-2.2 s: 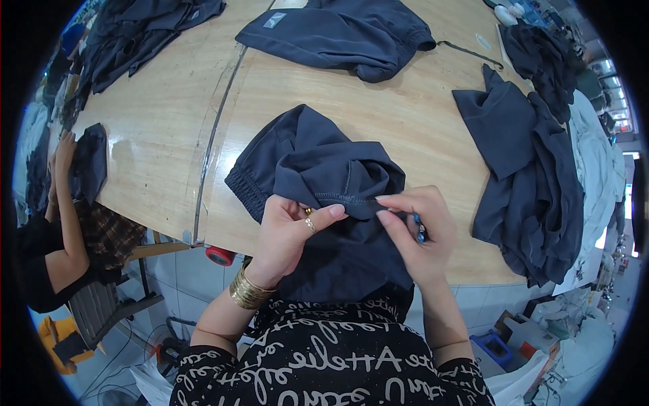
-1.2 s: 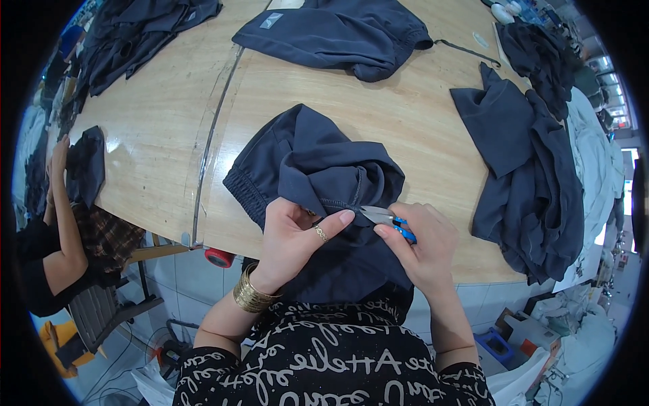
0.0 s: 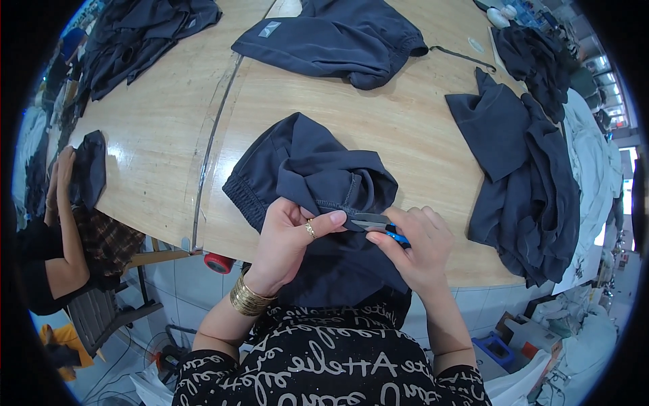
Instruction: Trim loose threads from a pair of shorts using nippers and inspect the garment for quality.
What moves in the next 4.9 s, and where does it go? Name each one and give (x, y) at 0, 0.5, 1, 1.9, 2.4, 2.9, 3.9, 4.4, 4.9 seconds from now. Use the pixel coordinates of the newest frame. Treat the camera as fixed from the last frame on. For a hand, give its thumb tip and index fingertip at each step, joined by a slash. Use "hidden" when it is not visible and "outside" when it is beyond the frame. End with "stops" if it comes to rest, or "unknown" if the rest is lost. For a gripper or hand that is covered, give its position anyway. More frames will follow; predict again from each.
dark gray shorts: (319, 201) (318, 201) (330, 210) (346, 201) (346, 201) (346, 201) (346, 201) (346, 201) (326, 158)
blue-handled thread nippers: (383, 227) (402, 212) (406, 179) (500, 181) (425, 164) (411, 153) (411, 157) (408, 157) (450, 142)
left hand: (337, 215)/(332, 200) (337, 218)/(334, 200) (343, 192)/(341, 167) (275, 165)/(281, 155) (307, 161)/(302, 137) (313, 154)/(307, 127) (313, 154)/(307, 131) (309, 155)/(303, 132) (304, 115)/(298, 89)
right hand: (366, 238)/(388, 217) (381, 220)/(402, 201) (376, 188)/(381, 176) (478, 166)/(478, 166) (422, 164)/(424, 151) (415, 154)/(411, 137) (416, 159)/(412, 142) (411, 157)/(410, 143) (442, 148)/(444, 134)

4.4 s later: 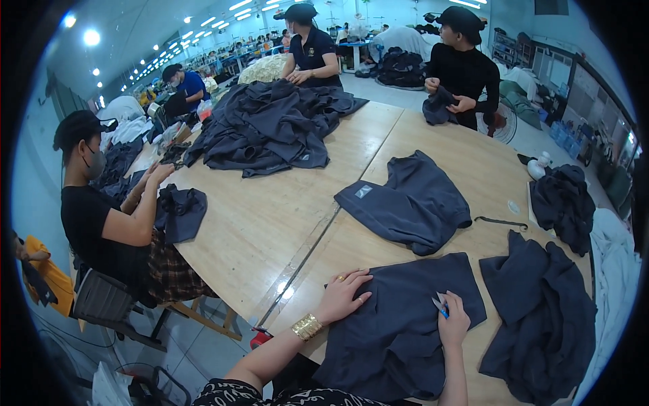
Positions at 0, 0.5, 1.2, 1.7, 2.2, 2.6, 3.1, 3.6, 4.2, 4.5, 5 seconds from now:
dark gray shorts: (399, 323) (383, 297) (389, 300) (393, 310) (391, 306) (391, 306) (393, 307) stops
blue-handled thread nippers: (442, 307) (477, 295) (509, 337) (468, 347) (429, 324) (402, 313) (397, 314) (390, 321) (418, 333) (409, 333) (407, 339)
left hand: (370, 294)/(370, 276) (373, 264)/(374, 243) (330, 288)/(335, 266) (318, 297)/(320, 277) (330, 287)/(329, 275) (334, 295)/(329, 280) (344, 300)/(348, 299) (352, 308)/(355, 303) (373, 319)/(373, 307) (376, 324)/(370, 302) (376, 330)/(369, 305)
right hand: (445, 307)/(445, 296) (470, 300)/(473, 289) (500, 334)/(503, 326) (465, 350)/(467, 331) (424, 324)/(424, 308) (391, 311)/(393, 302) (386, 313)/(392, 304) (380, 324)/(388, 305) (405, 332)/(410, 318) (400, 338)/(412, 326) (397, 343)/(409, 333)

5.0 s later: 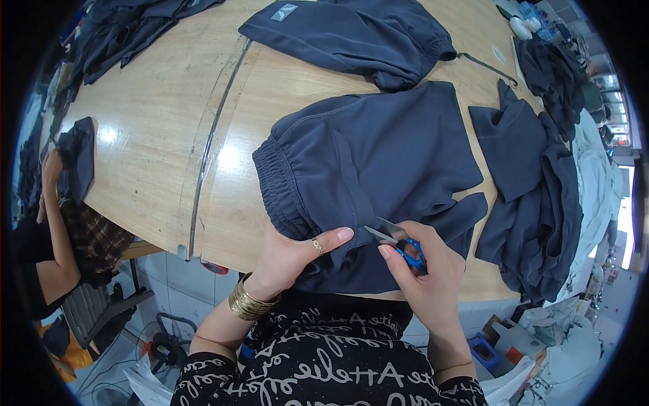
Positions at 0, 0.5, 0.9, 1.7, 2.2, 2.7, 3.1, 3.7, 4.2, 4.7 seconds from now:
blue-handled thread nippers: (398, 242) (395, 244) (391, 239) (391, 239) (398, 234) (393, 240) (393, 243) (392, 247) (403, 237) (421, 215)
left hand: (346, 234)/(325, 186) (348, 236)/(325, 191) (346, 236)/(330, 194) (346, 239)/(334, 191) (341, 227)/(331, 187) (345, 239)/(336, 188) (346, 244)/(345, 193) stops
right hand: (383, 249)/(399, 232) (389, 248)/(400, 233) (394, 245)/(402, 233) (379, 251)/(385, 236) (383, 241)/(398, 223) (383, 247)/(397, 233) (384, 252)/(395, 236) (384, 257)/(395, 240) (373, 243)/(381, 234) (389, 228)/(390, 230)

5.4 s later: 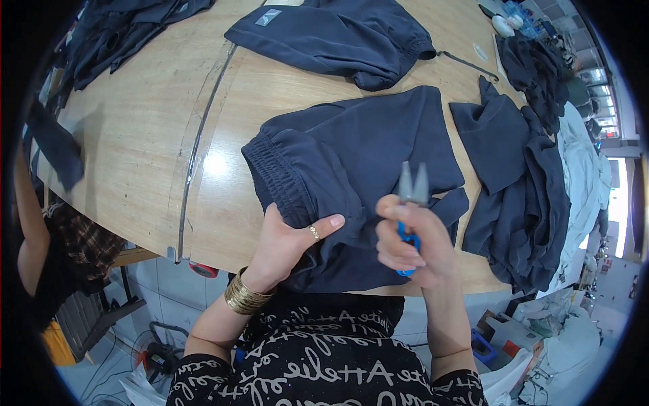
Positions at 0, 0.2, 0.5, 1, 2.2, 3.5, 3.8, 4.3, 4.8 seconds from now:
blue-handled thread nippers: (410, 213) (406, 220) (384, 229) (382, 226) (380, 229) (385, 227) (383, 226) (382, 223) (392, 220)
left hand: (339, 221)/(323, 195) (338, 223)/(325, 190) (335, 222)/(328, 188) (336, 223)/(331, 188) (338, 225)/(340, 191) (347, 240)/(332, 183) (348, 238)/(331, 180) unknown
right hand: (389, 209)/(383, 221) (377, 221)/(388, 204) (370, 238)/(388, 221) (368, 234)/(385, 220) (370, 237)/(384, 222) (374, 236)/(389, 220) (372, 233)/(388, 220) (368, 228)/(383, 219) (376, 225)/(384, 216)

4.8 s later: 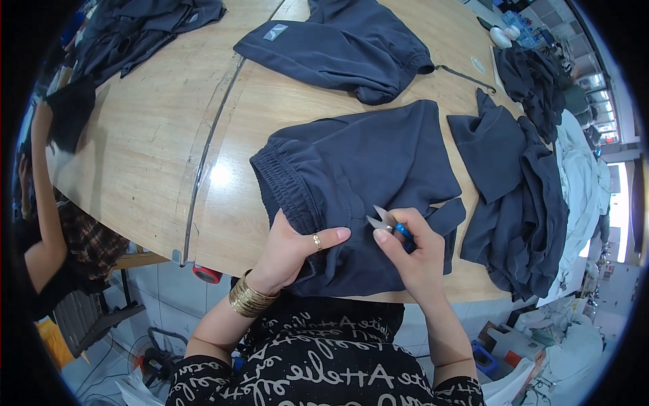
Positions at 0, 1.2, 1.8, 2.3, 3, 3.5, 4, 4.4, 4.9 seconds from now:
blue-handled thread nippers: (392, 226) (372, 234) (389, 236) (388, 233) (385, 234) (403, 221) (408, 237) (394, 234) (518, 165)
right hand: (377, 230)/(385, 223) (363, 237)/(369, 219) (380, 245)/(396, 227) (379, 243)/(395, 225) (375, 242)/(391, 228) (381, 230)/(393, 215) (366, 229)/(374, 214) (371, 223)/(381, 211) (505, 149)/(498, 144)

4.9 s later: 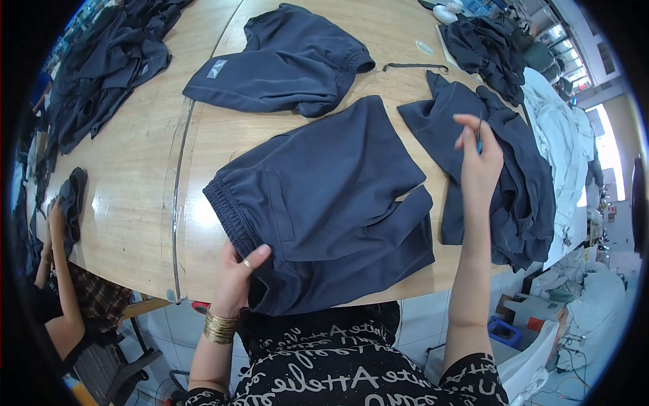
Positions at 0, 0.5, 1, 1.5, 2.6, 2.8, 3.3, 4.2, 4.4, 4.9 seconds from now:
dark gray shorts: (322, 211) (322, 201) (293, 184) (290, 190) (288, 180) (288, 180) (285, 185) (281, 188) (280, 186) (290, 194)
blue-handled thread nippers: (479, 140) (401, 94) (426, 203) (417, 213) (397, 219) (400, 218) (404, 219) (381, 258) (405, 187) (416, 187)
left hand: (266, 247)/(258, 220) (201, 172)/(224, 166) (196, 209)/(183, 185) (198, 226)/(184, 196) unknown
right hand: (460, 128)/(453, 124) (385, 97)/(393, 105) (408, 208)/(412, 197) (399, 220)/(399, 213) (398, 221)/(396, 200) (397, 217)/(399, 199) (387, 209)/(391, 205) (370, 242)/(372, 224) (386, 184)/(396, 173) (395, 183)/(393, 179)

